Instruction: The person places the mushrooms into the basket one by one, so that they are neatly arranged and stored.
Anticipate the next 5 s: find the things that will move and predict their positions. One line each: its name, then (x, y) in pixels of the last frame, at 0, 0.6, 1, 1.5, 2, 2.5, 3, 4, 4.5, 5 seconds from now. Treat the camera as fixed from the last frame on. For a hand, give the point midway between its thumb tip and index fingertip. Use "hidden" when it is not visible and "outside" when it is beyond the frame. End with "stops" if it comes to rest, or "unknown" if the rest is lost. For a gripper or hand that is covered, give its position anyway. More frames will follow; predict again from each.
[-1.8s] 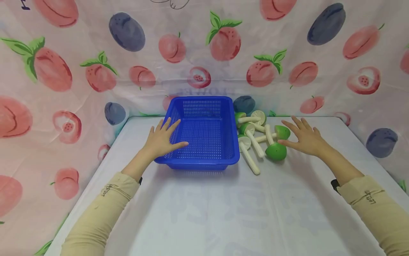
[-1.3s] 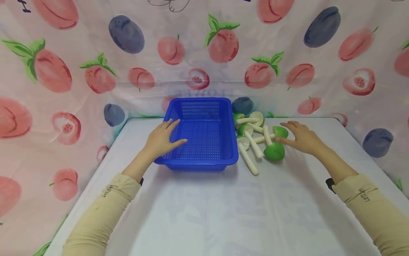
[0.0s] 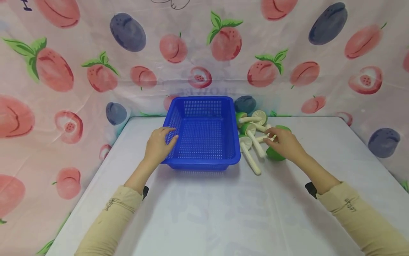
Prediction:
green-capped toy mushroom: (254, 139) (254, 139) (254, 139) (250, 135) (249, 133) (250, 136) (250, 123) (210, 98) (194, 99) (190, 105)
right hand: (265, 137) (250, 146) (247, 148) (247, 153) (249, 151) (253, 143) (254, 130) (215, 102) (199, 103) (196, 109)

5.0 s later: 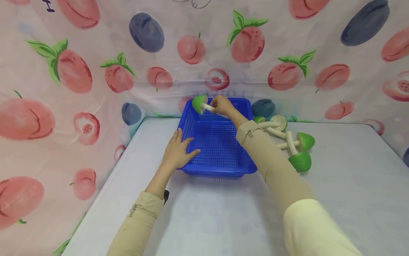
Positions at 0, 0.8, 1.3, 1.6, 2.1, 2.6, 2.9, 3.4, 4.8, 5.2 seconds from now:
green-capped toy mushroom: (206, 107) (206, 120) (206, 121) (210, 121) stops
right hand: (211, 111) (212, 123) (212, 118) (213, 111) (220, 106) (244, 110) (265, 118) (293, 131) (300, 158) (299, 158)

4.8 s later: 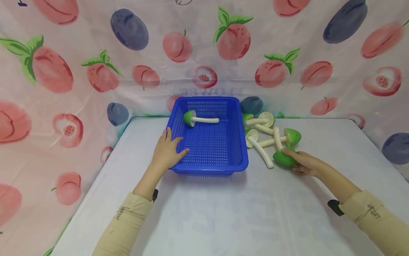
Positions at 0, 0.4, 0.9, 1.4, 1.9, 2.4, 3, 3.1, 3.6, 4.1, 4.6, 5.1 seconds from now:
green-capped toy mushroom: (281, 151) (282, 153) (281, 155) (283, 155) (281, 143) (266, 128) (239, 116) (235, 116) (223, 115) (216, 118) (213, 121) (215, 122)
right hand: (287, 154) (286, 154) (289, 153) (291, 155) (288, 144) (273, 128) (245, 116) (241, 115) (229, 114) (223, 116) (220, 121) (220, 120)

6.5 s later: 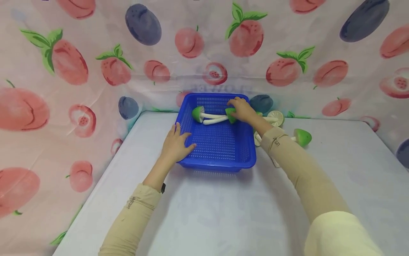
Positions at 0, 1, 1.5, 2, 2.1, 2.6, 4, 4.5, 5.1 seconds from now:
green-capped toy mushroom: (259, 141) (259, 141) (259, 141) (259, 141) (259, 141) (259, 141) (267, 142) (268, 140) (272, 133)
right hand: (230, 110) (245, 110) (255, 118) (266, 131) (266, 133) (270, 143) (267, 144) (269, 143) (270, 135)

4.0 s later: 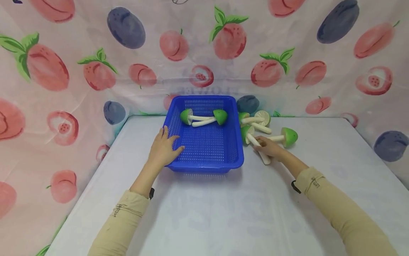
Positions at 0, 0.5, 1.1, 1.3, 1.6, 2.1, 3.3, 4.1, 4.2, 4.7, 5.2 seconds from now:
green-capped toy mushroom: (253, 141) (254, 139) (257, 132) (255, 129) (252, 121) (237, 107) (186, 92) (186, 112) (186, 115) (190, 119) (193, 128)
right hand: (254, 143) (256, 142) (257, 134) (256, 131) (253, 123) (238, 110) (187, 96) (189, 113) (189, 115) (194, 121) (199, 129)

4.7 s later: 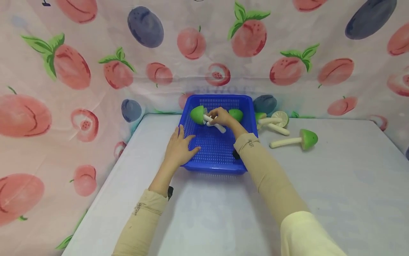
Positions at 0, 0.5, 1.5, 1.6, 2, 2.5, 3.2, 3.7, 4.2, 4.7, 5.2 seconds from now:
green-capped toy mushroom: (205, 118) (208, 128) stops
right hand: (208, 120) (213, 128) (213, 126) (213, 126) (211, 124) (200, 110) (208, 112) (253, 115) (292, 125) (302, 136) (305, 137)

